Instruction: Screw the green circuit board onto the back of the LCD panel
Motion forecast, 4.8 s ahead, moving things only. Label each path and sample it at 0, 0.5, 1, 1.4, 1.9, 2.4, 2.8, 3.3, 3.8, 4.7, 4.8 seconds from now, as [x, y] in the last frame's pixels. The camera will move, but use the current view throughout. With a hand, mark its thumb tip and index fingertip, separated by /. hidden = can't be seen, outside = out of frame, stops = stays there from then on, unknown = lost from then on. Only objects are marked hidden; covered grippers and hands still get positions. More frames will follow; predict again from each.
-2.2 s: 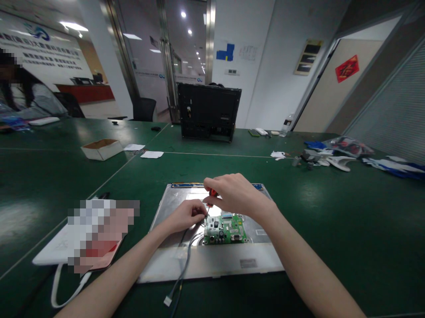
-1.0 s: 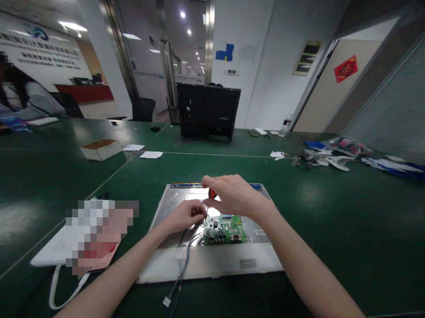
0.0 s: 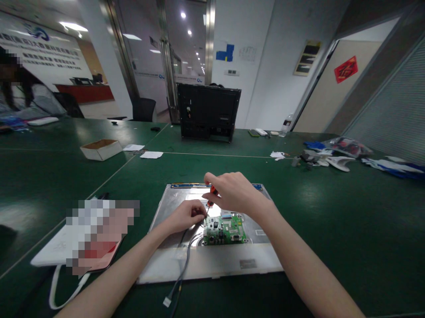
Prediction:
right hand: [207, 195]/[208, 186] [210, 193]/[209, 188] [211, 195]/[207, 188] [210, 198]/[207, 190] [206, 198]/[209, 188] [205, 197]/[208, 185] [205, 196]/[208, 185] [207, 194]/[207, 187] [211, 198]/[209, 192] [206, 195]/[207, 194] [207, 196]/[206, 190]

